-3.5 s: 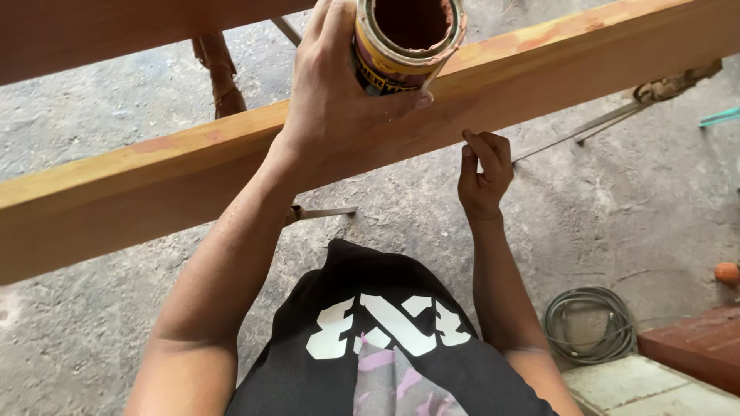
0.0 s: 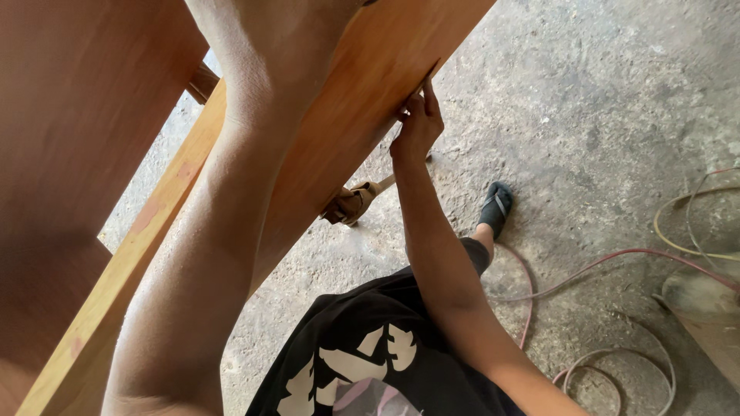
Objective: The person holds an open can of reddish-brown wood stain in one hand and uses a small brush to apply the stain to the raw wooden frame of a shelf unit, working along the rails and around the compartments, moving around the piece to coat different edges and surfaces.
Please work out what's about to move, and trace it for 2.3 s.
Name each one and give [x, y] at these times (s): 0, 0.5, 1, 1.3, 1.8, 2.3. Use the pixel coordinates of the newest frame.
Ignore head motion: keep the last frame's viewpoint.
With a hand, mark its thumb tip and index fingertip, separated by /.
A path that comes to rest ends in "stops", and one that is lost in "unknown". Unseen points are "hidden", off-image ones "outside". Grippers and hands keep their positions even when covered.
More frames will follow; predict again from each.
open can with yellow label: hidden hidden outside [334, 260] outside outside
small knife with black handle: [419, 89] [415, 98] [442, 184] [523, 197] [425, 211] [183, 321]
right hand: [419, 88]/[429, 63] [424, 59]/[429, 29] [441, 171]/[433, 161] [524, 185]/[518, 173] [436, 223]/[424, 205] [202, 330]/[177, 322]

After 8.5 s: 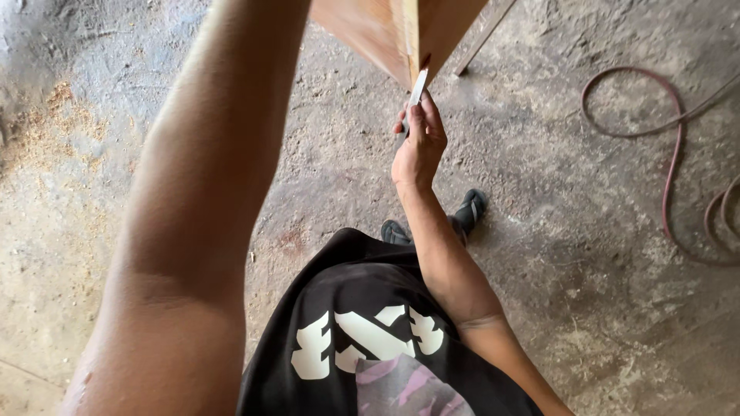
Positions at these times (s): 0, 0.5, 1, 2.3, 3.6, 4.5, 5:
small knife with black handle: [412, 106] [439, 164] [526, 180] outside outside outside outside
right hand: [414, 108]/[416, 86] [444, 161]/[437, 152] [525, 178]/[521, 169] outside outside outside outside

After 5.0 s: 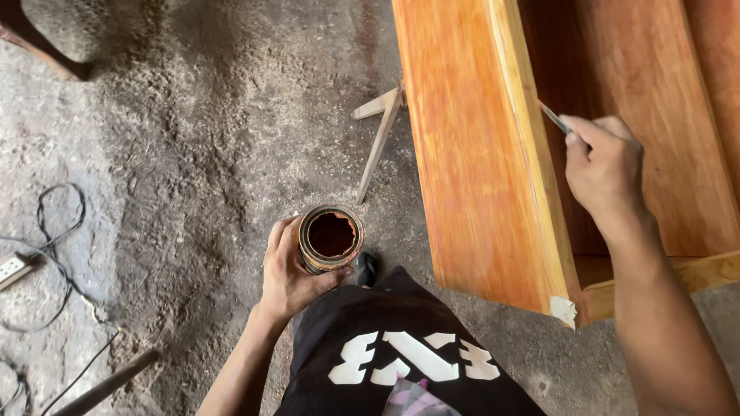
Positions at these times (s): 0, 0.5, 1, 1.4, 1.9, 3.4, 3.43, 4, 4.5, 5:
open can with yellow label: [330, 239] [330, 184] [343, 87] [316, 6] outside outside outside outside outside outside
small knife with black handle: [567, 128] [556, 114] [554, 53] outside outside outside outside outside outside outside
left hand: [348, 272]/[317, 218] [348, 216]/[319, 162] [356, 120]/[329, 65] [326, 39]/outside [305, 1]/outside outside outside outside outside outside
right hand: [573, 135]/[566, 122] [566, 120]/[561, 105] [568, 65]/[557, 44] outside outside outside outside outside outside outside

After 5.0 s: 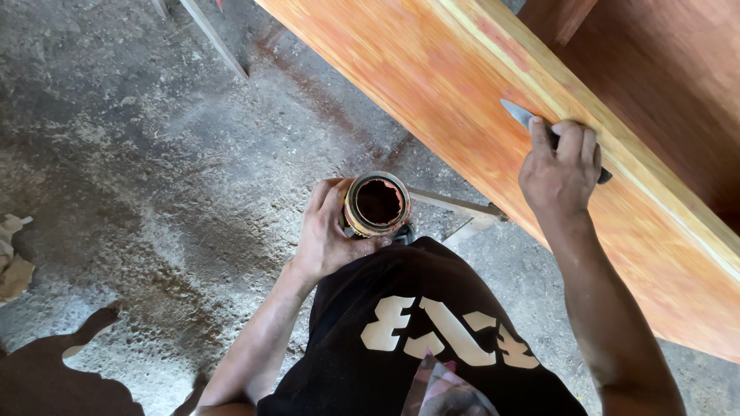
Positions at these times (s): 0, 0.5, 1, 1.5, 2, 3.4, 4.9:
open can with yellow label: [376, 206] [366, 205] [360, 207] [353, 209] [345, 206] [367, 200] outside
small knife with black handle: [554, 139] [548, 135] [505, 149] [503, 146] [502, 144] hidden outside
left hand: [383, 243]/[359, 181] [374, 242]/[348, 181] [369, 244]/[341, 186] [364, 246]/[334, 187] [359, 244]/[326, 187] [371, 229]/[354, 170] outside
right hand: [546, 139]/[543, 120] [545, 138]/[540, 117] [491, 155]/[490, 135] [490, 154]/[489, 135] [489, 153]/[490, 136] [404, 212]/[403, 193] outside

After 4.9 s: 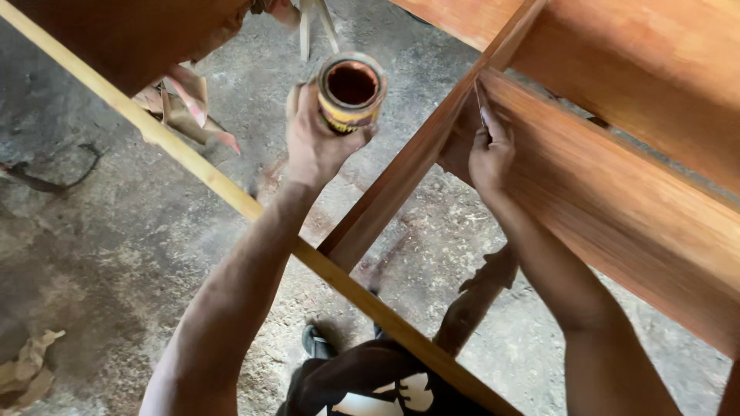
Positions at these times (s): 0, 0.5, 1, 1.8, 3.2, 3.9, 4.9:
open can with yellow label: [350, 92] [354, 108] [358, 111] [361, 113] [358, 116] [357, 123] [361, 119]
small knife with black handle: [482, 111] [470, 124] [477, 127] [475, 114] [478, 106] [470, 115] [468, 140]
left hand: [369, 126]/[324, 80] [367, 144]/[337, 91] [367, 148]/[341, 92] [370, 149]/[341, 96] [365, 151]/[336, 98] [363, 158]/[344, 107] [367, 152]/[343, 101]
right hand: [485, 117]/[487, 89] [464, 118]/[476, 92] [473, 125]/[484, 98] [474, 121]/[481, 90] [475, 114]/[485, 87] [460, 124]/[480, 102] [472, 143]/[474, 124]

